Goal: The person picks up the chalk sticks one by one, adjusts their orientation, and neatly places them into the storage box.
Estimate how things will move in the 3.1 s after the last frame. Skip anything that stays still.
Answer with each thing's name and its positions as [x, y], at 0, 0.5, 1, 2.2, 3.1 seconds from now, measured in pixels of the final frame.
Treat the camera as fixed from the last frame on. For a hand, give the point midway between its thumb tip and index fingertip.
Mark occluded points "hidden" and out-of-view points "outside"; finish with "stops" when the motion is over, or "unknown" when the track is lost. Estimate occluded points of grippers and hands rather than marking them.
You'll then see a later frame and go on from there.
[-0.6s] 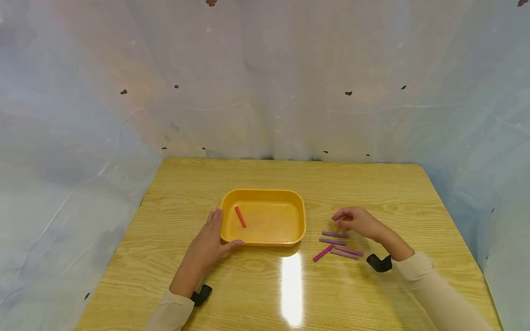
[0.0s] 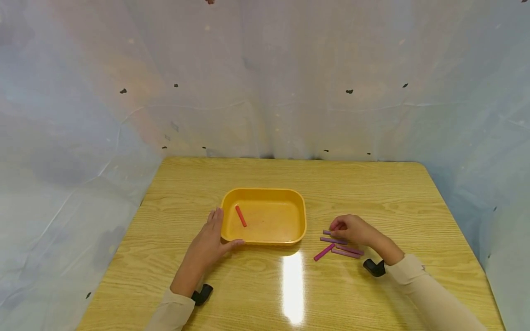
purple chalk stick: [335, 234] [334, 234] [333, 233] [335, 221] [325, 211]
right hand: [329, 234] [328, 236] [328, 236] [330, 218] [322, 207]

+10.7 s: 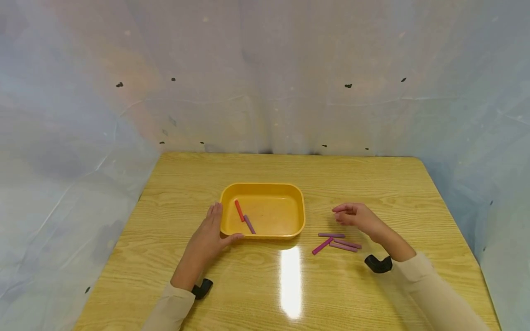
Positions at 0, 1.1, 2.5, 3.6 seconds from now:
right hand: [333, 214] [333, 236] [322, 236] [325, 229]

